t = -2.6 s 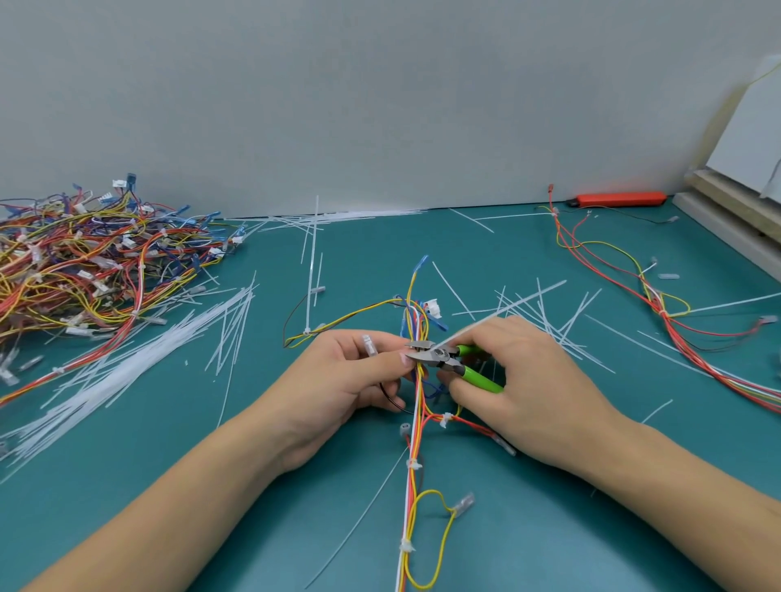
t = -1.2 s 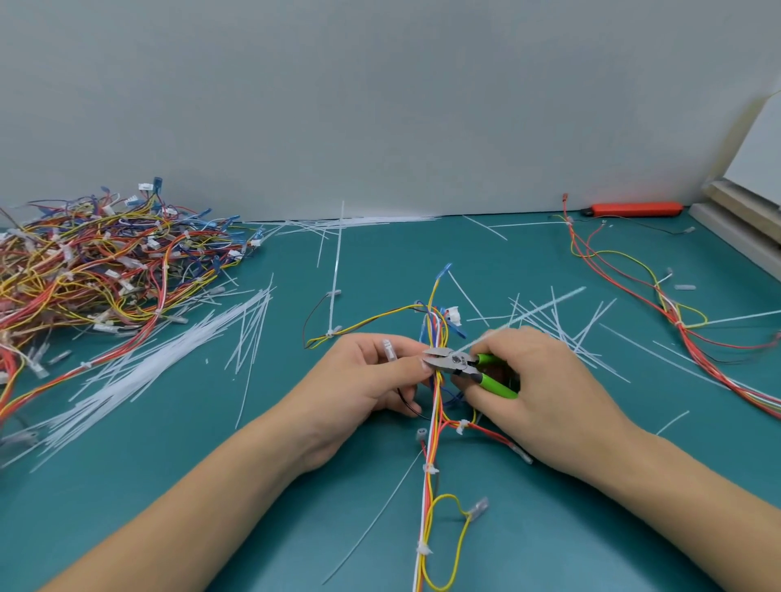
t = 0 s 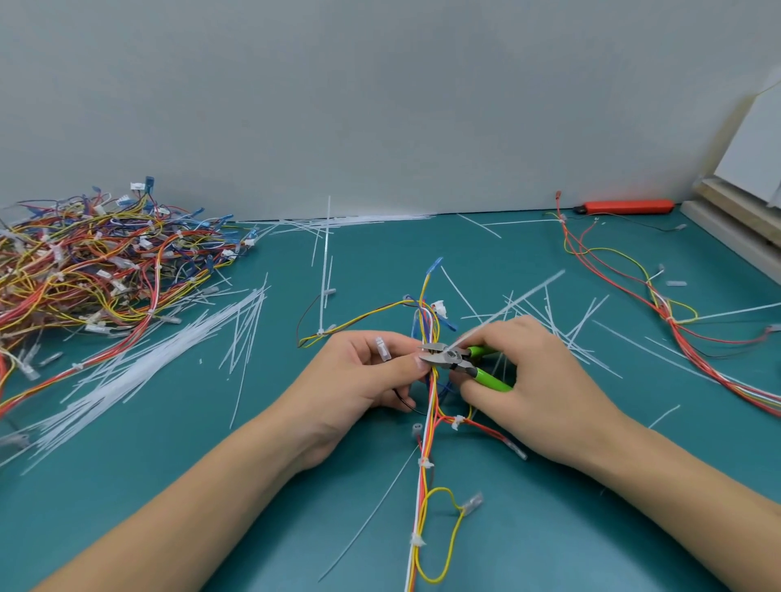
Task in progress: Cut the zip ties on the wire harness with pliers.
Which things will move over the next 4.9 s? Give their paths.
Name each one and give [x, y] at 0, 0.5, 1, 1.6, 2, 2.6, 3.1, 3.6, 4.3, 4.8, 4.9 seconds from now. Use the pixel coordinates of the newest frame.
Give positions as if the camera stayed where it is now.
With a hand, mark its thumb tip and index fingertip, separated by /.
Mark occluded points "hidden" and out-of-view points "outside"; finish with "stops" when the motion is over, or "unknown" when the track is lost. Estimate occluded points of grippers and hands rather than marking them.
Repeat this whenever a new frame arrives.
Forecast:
white zip tie tail: [506, 308] [504, 303] [503, 300] [493, 298] [494, 295] [504, 309] [500, 300] [501, 304] [509, 315] [509, 316] [508, 310]
right hand: [459, 380]/[453, 365] [463, 379]/[453, 364] [458, 376]/[479, 381] [465, 379]/[450, 360] [464, 376]/[463, 376] [459, 380]/[451, 365] [461, 376]/[482, 381] [455, 376]/[449, 360] [458, 379]/[457, 377] [459, 382]/[452, 371] [462, 380]/[468, 382]

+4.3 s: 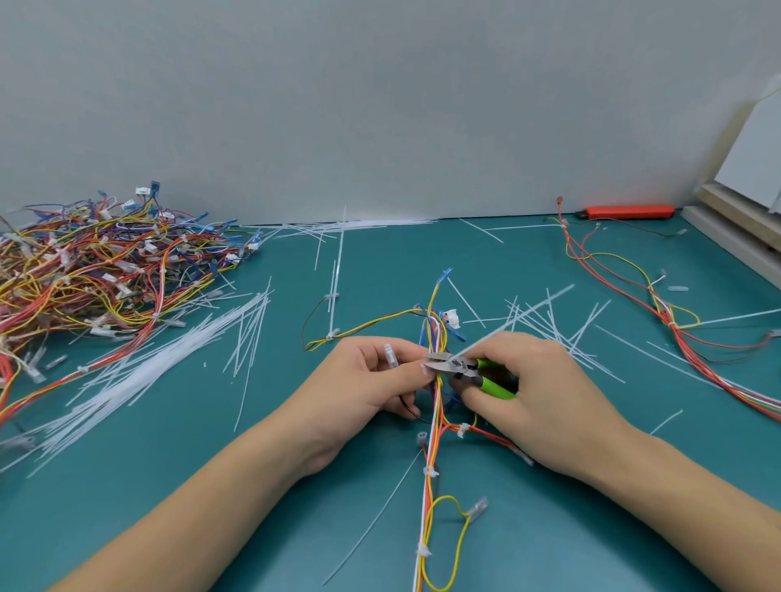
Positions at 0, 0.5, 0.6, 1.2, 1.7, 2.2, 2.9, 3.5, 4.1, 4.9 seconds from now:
right hand: [462, 383]/[461, 381] [463, 386]/[455, 375] [465, 384]/[472, 386] [465, 385]/[459, 371] [470, 386]/[495, 392] [468, 384]/[454, 359] [474, 390]/[490, 391] [471, 379]/[458, 365] [471, 386]/[476, 386] [471, 385]/[489, 389]

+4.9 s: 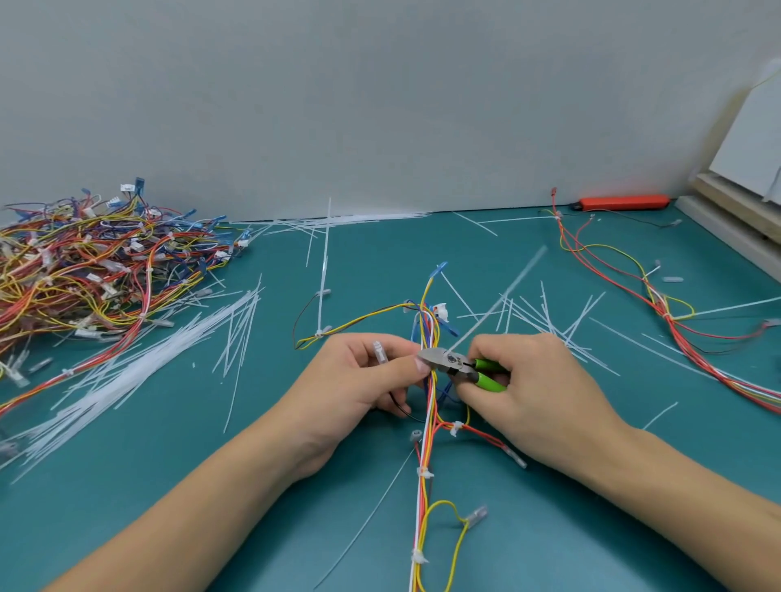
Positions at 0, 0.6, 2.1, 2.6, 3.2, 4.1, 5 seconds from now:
green-handled cutting pliers: [463, 369] [463, 362] [513, 314] [446, 370] [499, 330] [469, 354] [465, 367]
multicolored wire harness: [432, 415] [431, 413] [429, 405] [440, 409] [502, 385] [493, 420] [492, 423]
white zip tie tail: [499, 302] [515, 323] [352, 481] stops
left hand: [423, 368]/[436, 367] [422, 365]/[432, 365] [424, 357]/[432, 364] [421, 338]/[427, 340] [333, 307]/[344, 309] [392, 321]/[399, 305] [424, 359]/[441, 349]
right hand: [464, 382]/[483, 385] [457, 378]/[450, 358] [484, 315]/[524, 349] [425, 389]/[425, 365] [485, 346]/[483, 344] [451, 366]/[461, 367] [456, 377]/[443, 365]

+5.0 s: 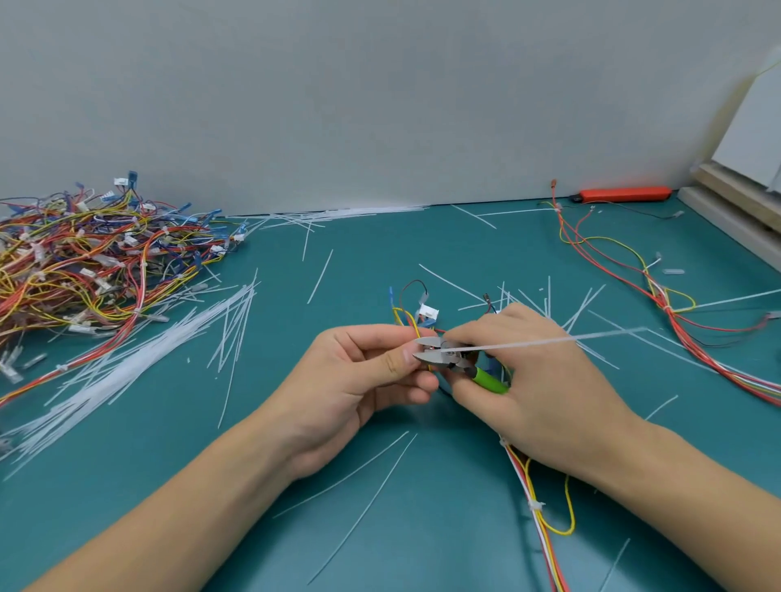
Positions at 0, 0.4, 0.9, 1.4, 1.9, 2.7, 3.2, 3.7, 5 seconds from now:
green-handled cutting pliers: [461, 361] [458, 361] [456, 354] [451, 350] stops
right hand: [452, 371]/[439, 359] [446, 367]/[438, 347] [441, 382]/[436, 338] [456, 388]/[452, 352] [449, 378]/[450, 352] [445, 375]/[441, 333] [443, 373]/[460, 363] [445, 376]/[440, 338] [448, 377]/[443, 340]

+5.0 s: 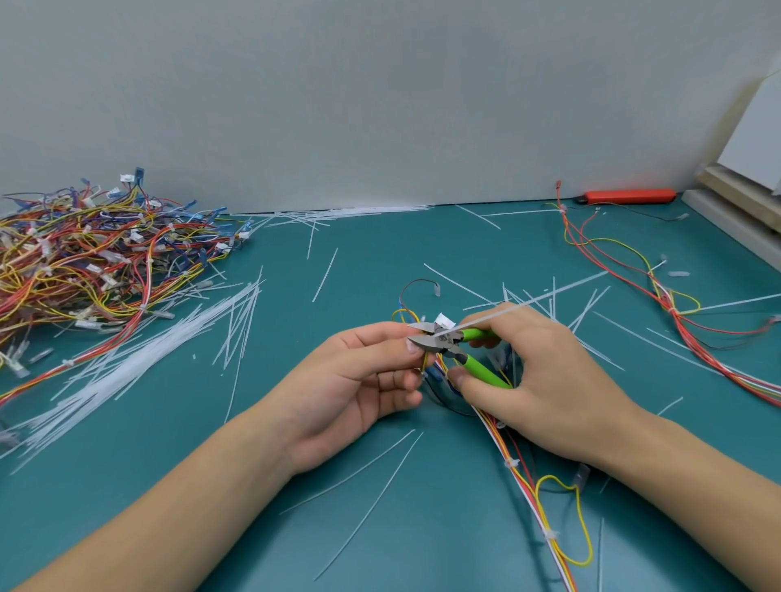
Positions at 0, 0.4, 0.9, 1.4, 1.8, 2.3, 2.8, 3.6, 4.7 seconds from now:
left hand: [421, 355]/[439, 341] [424, 354]/[438, 344] [424, 356]/[437, 339] [424, 352]/[442, 340] [426, 355]/[438, 343] [424, 355]/[443, 344] [430, 356]/[442, 349] [425, 355]/[437, 349] [430, 361]/[443, 357]
right hand: [455, 376]/[450, 339] [455, 378]/[459, 355] [457, 376]/[450, 341] [454, 377]/[450, 343] [454, 373]/[474, 370] [452, 374]/[448, 334] [453, 375]/[501, 376] [450, 370]/[440, 332] [452, 368]/[453, 350]

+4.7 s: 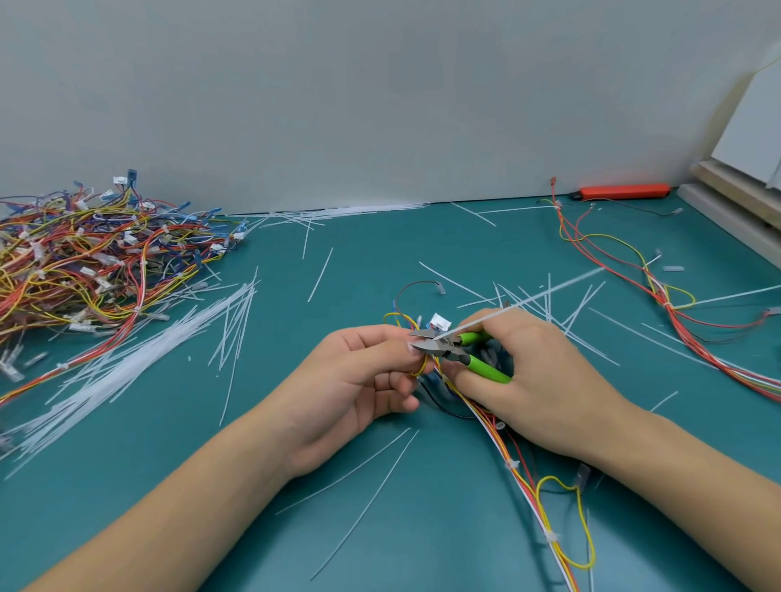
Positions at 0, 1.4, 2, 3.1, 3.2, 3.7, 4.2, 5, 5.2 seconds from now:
right hand: [447, 366]/[448, 348] [451, 366]/[461, 362] [448, 369]/[445, 344] [447, 367]/[447, 348] [448, 367]/[448, 348] [449, 366]/[455, 359] [448, 367]/[447, 350] [458, 368]/[489, 375] [454, 370]/[455, 359]

